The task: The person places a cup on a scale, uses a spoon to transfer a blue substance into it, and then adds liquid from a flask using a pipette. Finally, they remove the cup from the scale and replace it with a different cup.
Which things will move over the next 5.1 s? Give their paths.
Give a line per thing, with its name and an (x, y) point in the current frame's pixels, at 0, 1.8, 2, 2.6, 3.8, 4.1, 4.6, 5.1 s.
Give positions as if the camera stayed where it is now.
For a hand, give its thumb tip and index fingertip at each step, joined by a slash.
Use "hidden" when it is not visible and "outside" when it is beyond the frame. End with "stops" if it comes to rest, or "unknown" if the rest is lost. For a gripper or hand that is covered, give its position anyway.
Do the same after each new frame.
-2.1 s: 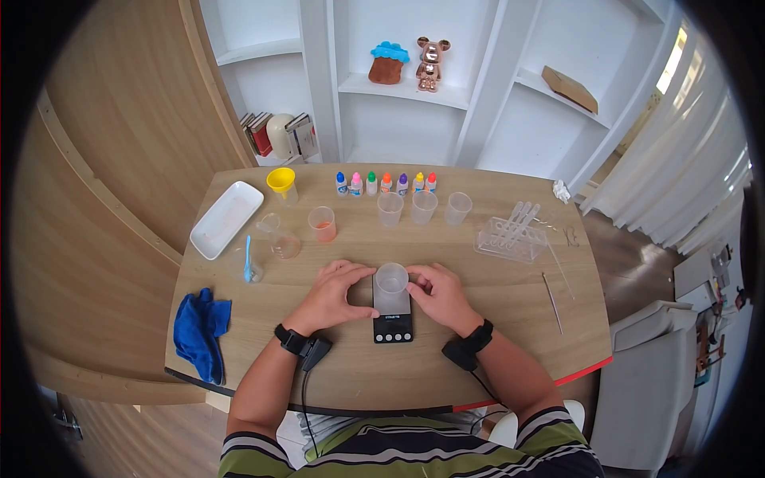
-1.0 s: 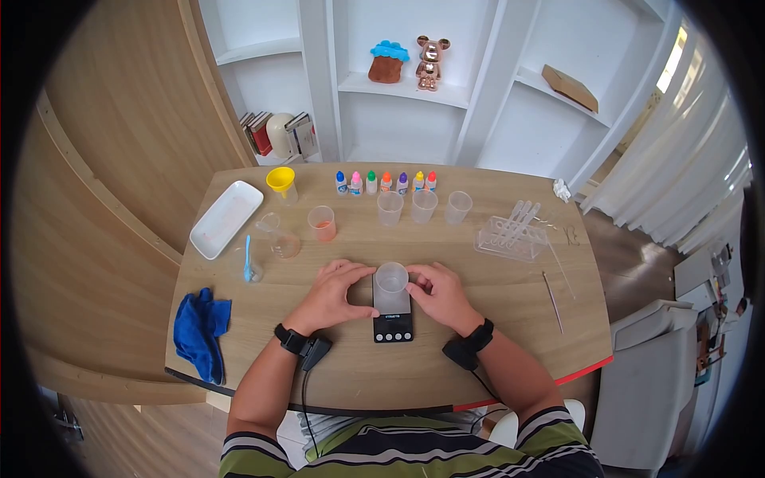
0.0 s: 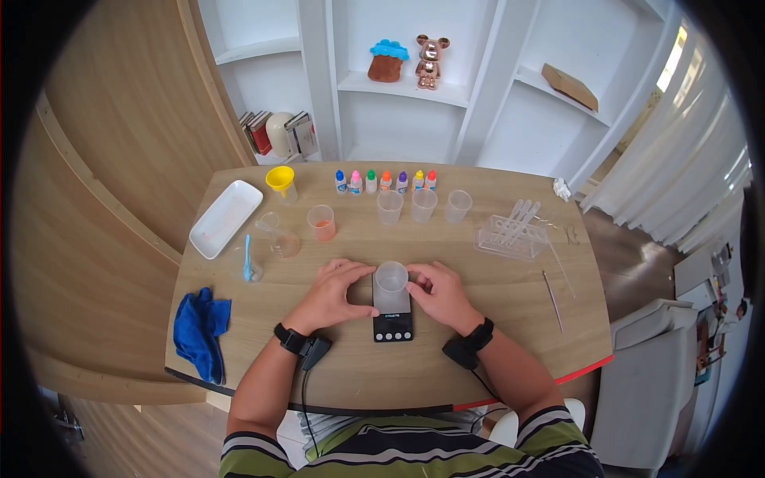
clear plastic cup: (391, 280) (391, 280) (391, 280) (391, 280) (391, 280) (391, 281) (364, 219) (354, 211)
left hand: (374, 315)/(374, 270) (374, 316)/(375, 270) (374, 316)/(375, 270) (374, 316)/(374, 270) (382, 303)/(376, 255) (390, 301)/(392, 258) (368, 234)/(365, 203) (358, 223)/(347, 197)

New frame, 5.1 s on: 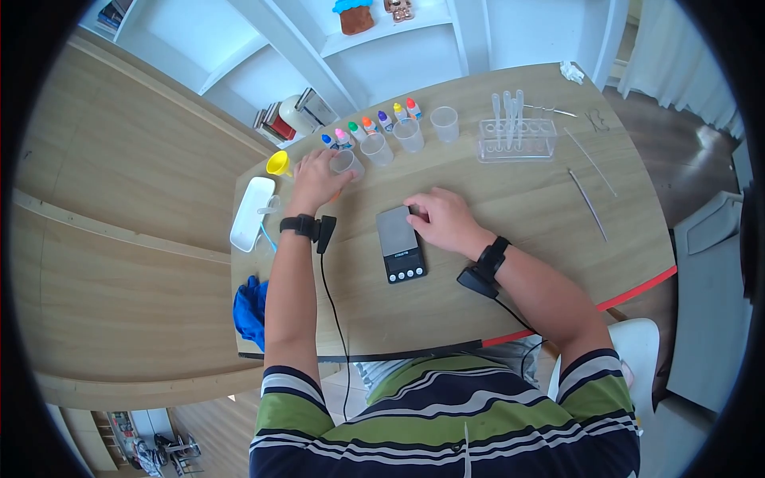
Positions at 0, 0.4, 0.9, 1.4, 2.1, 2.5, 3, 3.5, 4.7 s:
clear plastic cup: (377, 149) (377, 149) (377, 149) (386, 219) stops
left hand: (353, 175)/(337, 156) (360, 169)/(336, 137) (384, 159)/(373, 124) (388, 231)/(386, 183) (386, 243)/(365, 188) (363, 214)/(373, 207) (383, 250)/(378, 212) (385, 258)/(379, 213) (386, 259)/(379, 212)
right hand: (411, 218)/(409, 207) (411, 218)/(409, 207) (411, 218)/(409, 207) (416, 212)/(410, 205) (414, 213)/(409, 205) (413, 216)/(408, 206) (412, 217)/(407, 205) (412, 219)/(407, 204) (416, 240)/(404, 204)

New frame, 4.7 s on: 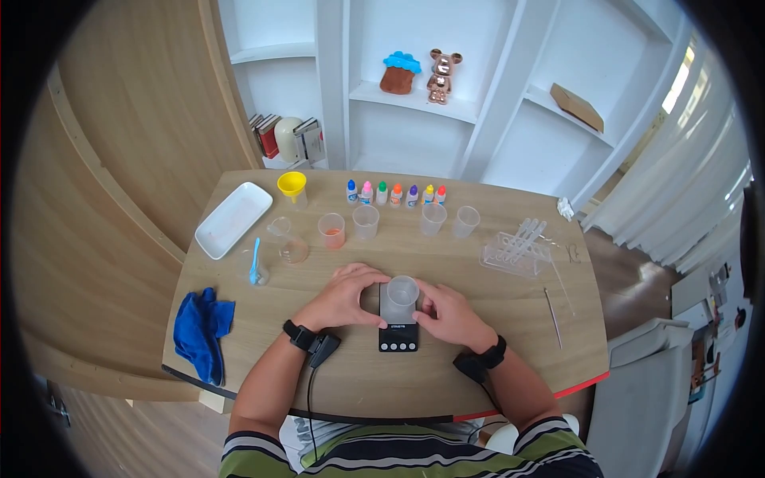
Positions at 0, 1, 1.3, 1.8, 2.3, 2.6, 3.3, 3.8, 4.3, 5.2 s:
right hand: (416, 316)/(415, 280) (411, 340)/(412, 279) (413, 346)/(412, 279) (412, 347)/(414, 279) (413, 347)/(413, 280) (413, 347)/(414, 280) (422, 295)/(421, 278) stops

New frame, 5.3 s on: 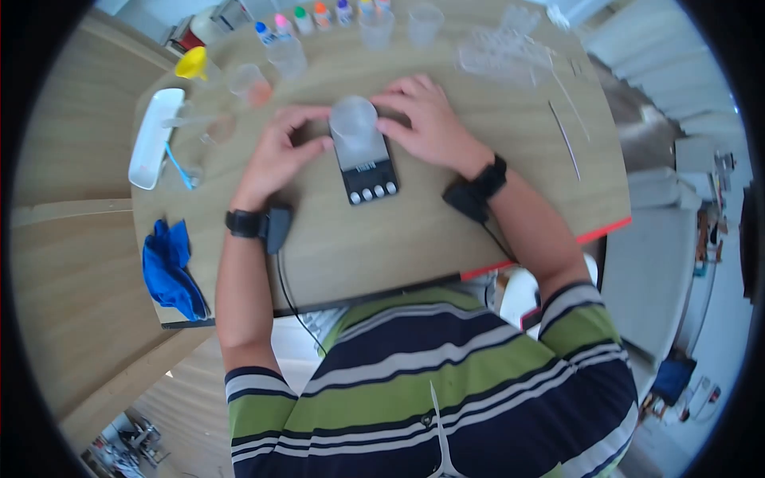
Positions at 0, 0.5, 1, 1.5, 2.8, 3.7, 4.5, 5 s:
left hand: (329, 147)/(332, 117) (315, 125)/(317, 106) (318, 147)/(318, 127) (327, 152)/(329, 132) (317, 167)/(316, 146) (309, 142)/(311, 127) (322, 144)/(323, 122) (322, 149)/(324, 126)
right hand: (381, 125)/(376, 102) (394, 102)/(391, 92) (410, 107)/(406, 102) (410, 106)/(414, 106) (383, 115)/(380, 106) (381, 115)/(380, 104) stops

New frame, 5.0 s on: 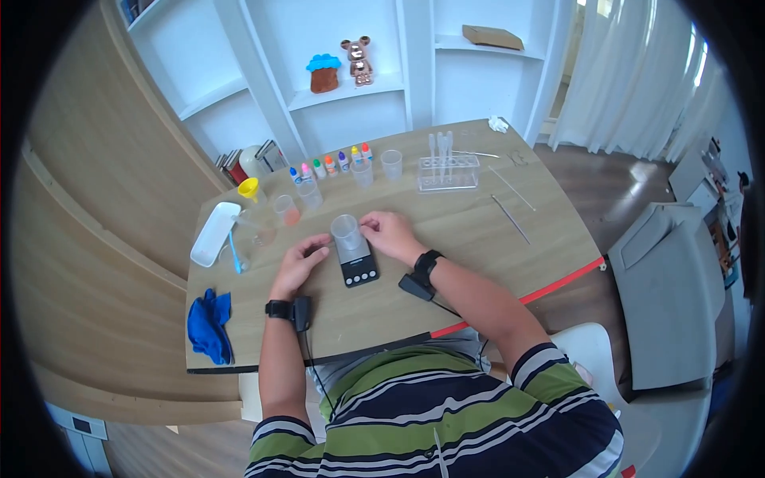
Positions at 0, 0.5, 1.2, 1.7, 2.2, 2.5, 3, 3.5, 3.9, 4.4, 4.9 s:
left hand: (328, 250)/(330, 238) (328, 253)/(331, 240) (335, 252)/(334, 237) (342, 262)/(337, 237) stops

